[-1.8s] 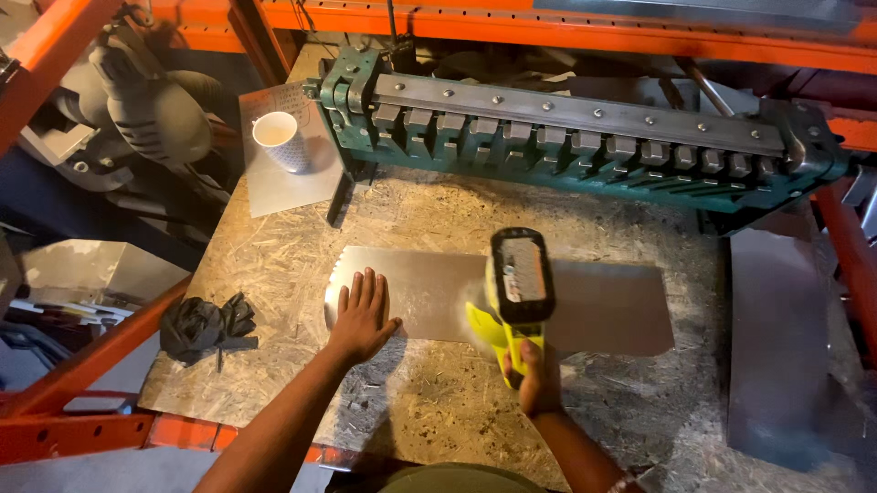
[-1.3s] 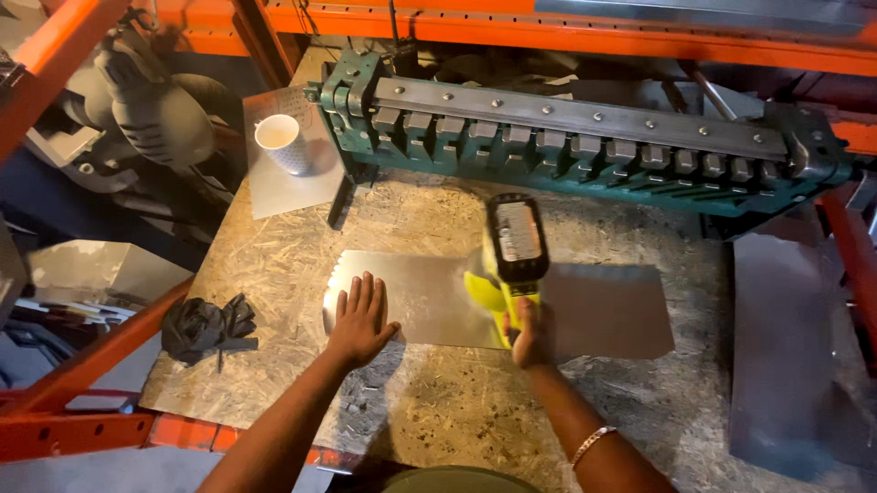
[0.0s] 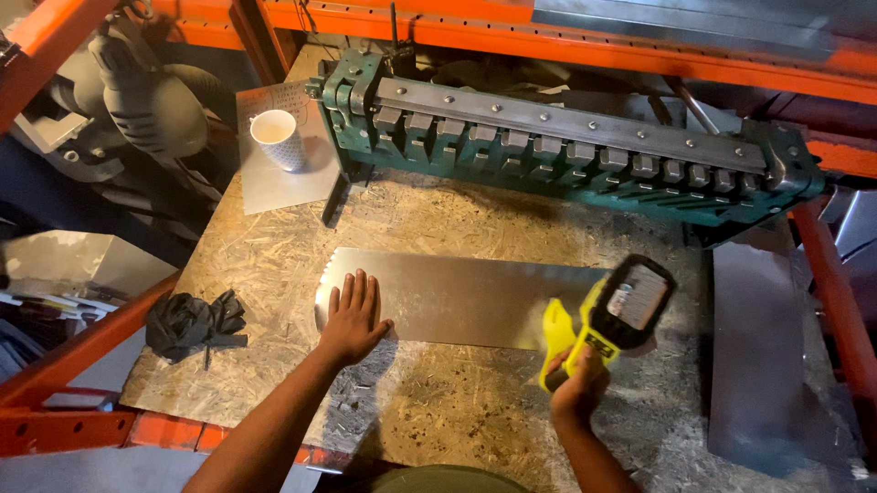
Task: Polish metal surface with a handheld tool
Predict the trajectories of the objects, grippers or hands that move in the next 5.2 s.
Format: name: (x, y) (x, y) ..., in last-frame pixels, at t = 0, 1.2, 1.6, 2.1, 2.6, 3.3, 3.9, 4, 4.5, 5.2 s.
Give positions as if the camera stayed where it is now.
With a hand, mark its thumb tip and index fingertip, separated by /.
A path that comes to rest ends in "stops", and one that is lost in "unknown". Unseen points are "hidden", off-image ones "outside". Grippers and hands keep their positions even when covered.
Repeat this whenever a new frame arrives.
yellow-green cordless polisher with black battery: (603, 322) (460, 287) (536, 300) (627, 288) (628, 288) (511, 270) (431, 265) (435, 269) (525, 292) (629, 281)
right hand: (589, 348)/(563, 357) (472, 321)/(470, 332) (548, 339)/(532, 346) (632, 303)/(608, 320) (627, 287)/(602, 306) (498, 290)/(477, 321) (444, 293)/(438, 318) (447, 298)/(443, 321) (531, 328)/(517, 339) (630, 299)/(622, 311)

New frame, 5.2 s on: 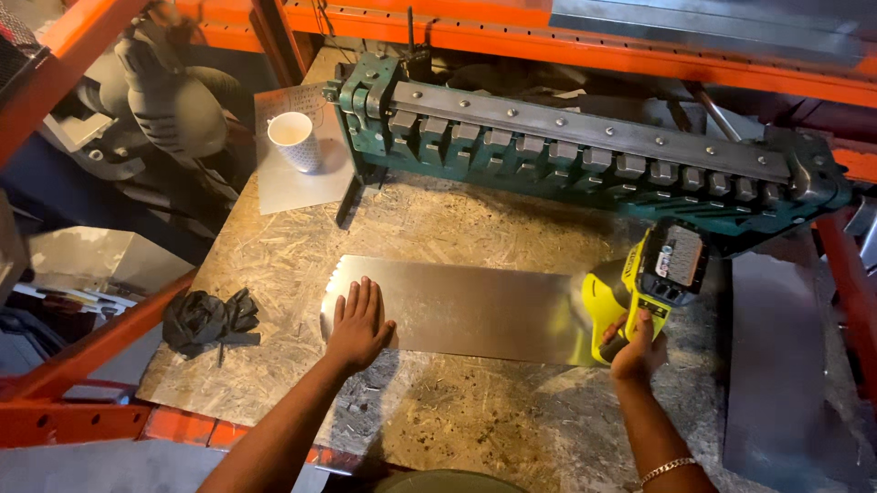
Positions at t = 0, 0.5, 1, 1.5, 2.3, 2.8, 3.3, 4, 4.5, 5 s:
yellow-green cordless polisher with black battery: (644, 290) (605, 283) (508, 271) (445, 296) (560, 294) (525, 282) (434, 267) (437, 297) (541, 312) (643, 298)
left hand: (395, 321)/(377, 285) (394, 322)/(376, 285) (390, 314)/(374, 284) (381, 309)/(372, 281) (391, 315)/(374, 286) (386, 310)/(374, 285) (383, 306)/(367, 283) (375, 300)/(362, 278) (395, 327)/(370, 285) (399, 328)/(374, 288)
right hand: (646, 309)/(636, 321) (602, 304)/(579, 321) (509, 297)/(493, 321) (463, 340)/(456, 356) (551, 318)/(527, 344) (508, 309)/(490, 334) (441, 292)/(439, 320) (451, 332)/(451, 339) (547, 353)/(535, 365) (646, 318)/(644, 328)

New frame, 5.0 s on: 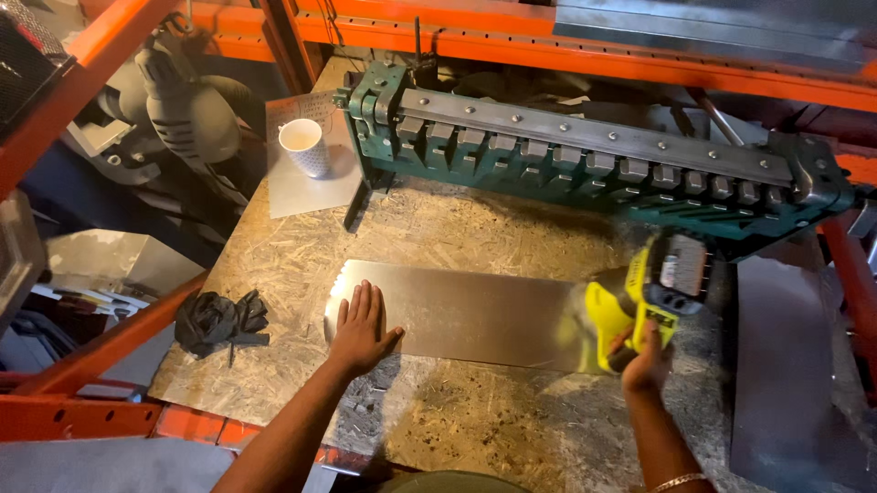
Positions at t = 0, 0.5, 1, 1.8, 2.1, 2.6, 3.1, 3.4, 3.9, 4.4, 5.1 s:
yellow-green cordless polisher with black battery: (647, 301) (690, 300) (595, 286) (450, 270) (477, 277) (500, 285) (439, 295) (434, 288) (485, 290) (505, 294) (464, 292)
left hand: (405, 329)/(380, 290) (406, 328)/(380, 288) (406, 329)/(380, 289) (403, 320)/(382, 289) (402, 323)/(381, 290) (405, 328)/(383, 293) (394, 317)/(384, 293) (388, 314)/(379, 290) (403, 329)/(386, 296) stops
right hand: (650, 320)/(648, 331) (689, 316)/(660, 330) (596, 305)/(571, 324) (462, 297)/(456, 321) (490, 304)/(482, 320) (509, 320)/(497, 334) (449, 341)/(452, 340) (437, 327)/(431, 340) (478, 322)/(462, 334) (497, 316)/(474, 345) (467, 325)/(459, 338)

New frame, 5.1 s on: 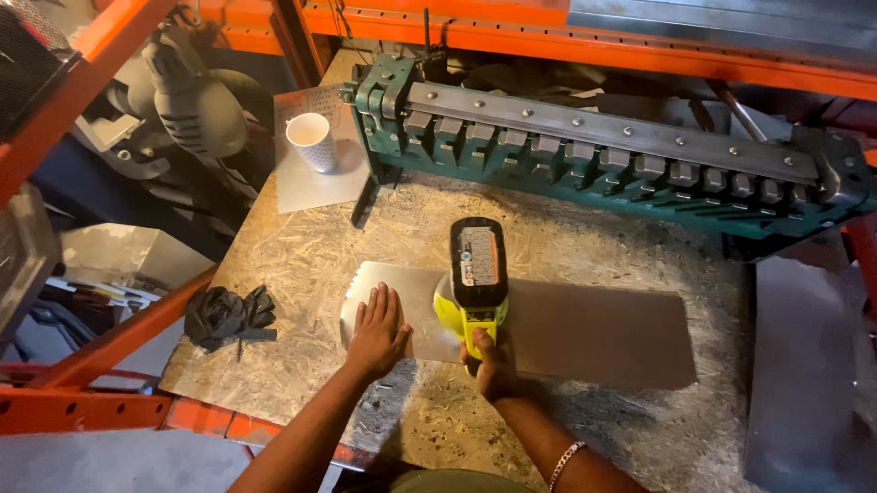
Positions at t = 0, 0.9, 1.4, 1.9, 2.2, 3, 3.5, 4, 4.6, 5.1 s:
yellow-green cordless polisher with black battery: (474, 289) (486, 290) (473, 291) (480, 290) (478, 298) (498, 276) (452, 268) (392, 261) (361, 251) (460, 272)
left hand: (411, 326)/(395, 292) (411, 326)/(395, 292) (412, 317)/(402, 282) (422, 328)/(407, 296) (438, 332)/(441, 312) (502, 328)/(484, 329) (458, 318)/(443, 317) (395, 296)/(381, 304) (377, 284)/(370, 295) (438, 304)/(448, 315)
right hand: (477, 323)/(469, 335) (485, 321)/(475, 337) (477, 326)/(467, 345) (482, 321)/(481, 338) (495, 333)/(477, 320) (583, 337)/(613, 312) stops

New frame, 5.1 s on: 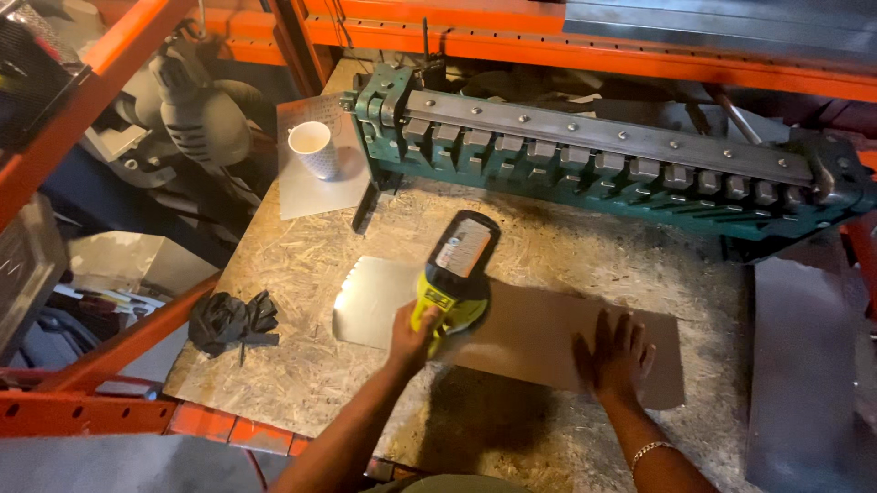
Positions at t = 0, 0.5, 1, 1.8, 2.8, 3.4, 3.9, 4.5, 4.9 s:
yellow-green cordless polisher with black battery: (456, 277) (470, 278) (388, 272) (401, 266) (408, 268) (383, 268) (471, 274) (435, 286) (343, 272)
left hand: (434, 309)/(445, 319) (458, 314)/(452, 331) (373, 308)/(378, 327) (391, 299)/(395, 318) (392, 300)/(396, 318) (376, 306)/(385, 321) (455, 317)/(457, 331) (411, 325)/(415, 338) (330, 310)/(344, 330)

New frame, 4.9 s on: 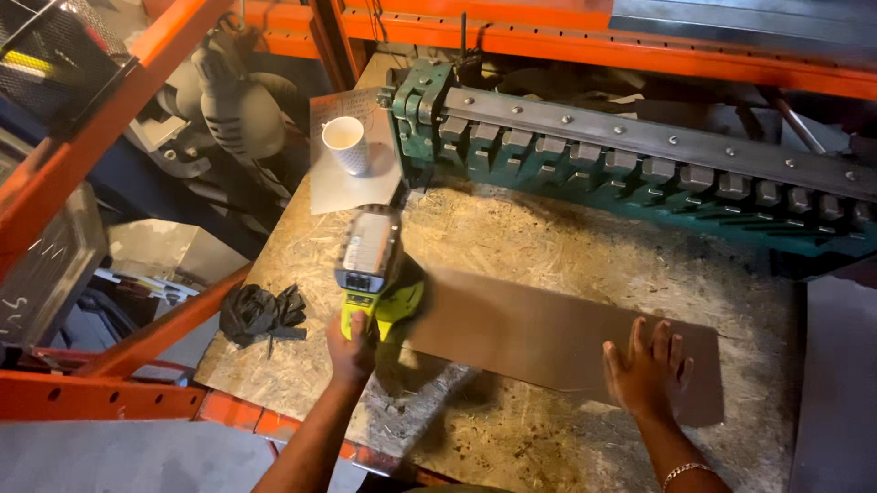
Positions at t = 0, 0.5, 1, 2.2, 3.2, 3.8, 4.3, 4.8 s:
yellow-green cordless polisher with black battery: (373, 273) (432, 269) (512, 298) (385, 273) (437, 292) (509, 310) (500, 302) (420, 283)
left hand: (359, 310)/(371, 331) (413, 313)/(414, 330) (487, 340)/(482, 349) (380, 318)/(383, 339) (424, 343)/(424, 356) (483, 357)/(485, 360) (472, 349)/(466, 349) (399, 327)/(401, 338)
right hand: (608, 349)/(639, 321) (606, 342)/(638, 320) (603, 345)/(640, 320) (609, 346)/(642, 323) (606, 346)/(640, 324) (599, 338)/(636, 313) (614, 337)/(646, 311) (614, 331)/(650, 311)

